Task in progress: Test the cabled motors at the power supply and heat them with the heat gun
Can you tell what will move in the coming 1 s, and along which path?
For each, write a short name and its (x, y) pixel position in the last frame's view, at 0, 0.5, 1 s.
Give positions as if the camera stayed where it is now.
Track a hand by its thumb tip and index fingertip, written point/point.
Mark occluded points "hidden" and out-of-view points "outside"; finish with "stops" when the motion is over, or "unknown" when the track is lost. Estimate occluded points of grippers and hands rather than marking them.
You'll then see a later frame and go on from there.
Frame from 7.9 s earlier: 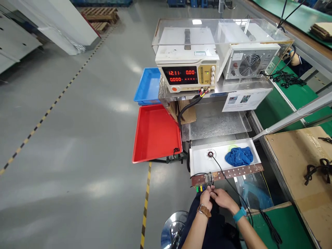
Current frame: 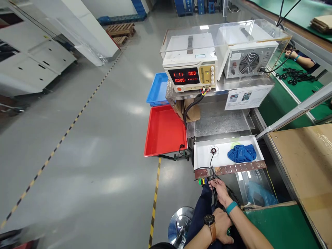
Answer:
left hand: (237, 246)/(231, 230) (223, 212)/(221, 211) (214, 179)/(217, 186)

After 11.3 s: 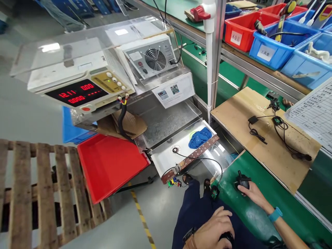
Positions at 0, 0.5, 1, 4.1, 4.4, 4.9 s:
black pump motor with nozzles: (230, 182) (214, 170) (195, 169) hidden hidden hidden
left hand: (232, 246)/(241, 242) (191, 185)/(196, 189) (177, 176)/(184, 178) (113, 113)/(88, 107) stops

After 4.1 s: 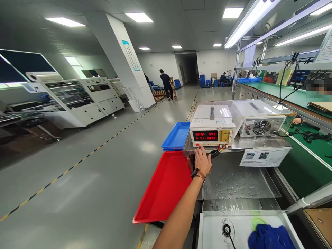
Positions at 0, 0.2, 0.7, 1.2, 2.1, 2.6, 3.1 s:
left hand: (209, 154)/(201, 144) (209, 154)/(200, 144) (209, 154)/(200, 144) (210, 155)/(201, 144) outside outside (207, 243)/outside

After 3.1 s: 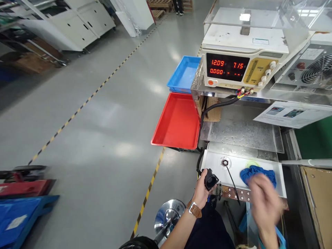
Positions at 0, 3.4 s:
black cable with round motor end: (232, 181) (225, 163)
black pump motor with nozzles: (210, 181) (187, 142)
left hand: (206, 171)/(210, 174) (189, 152)/(188, 151)

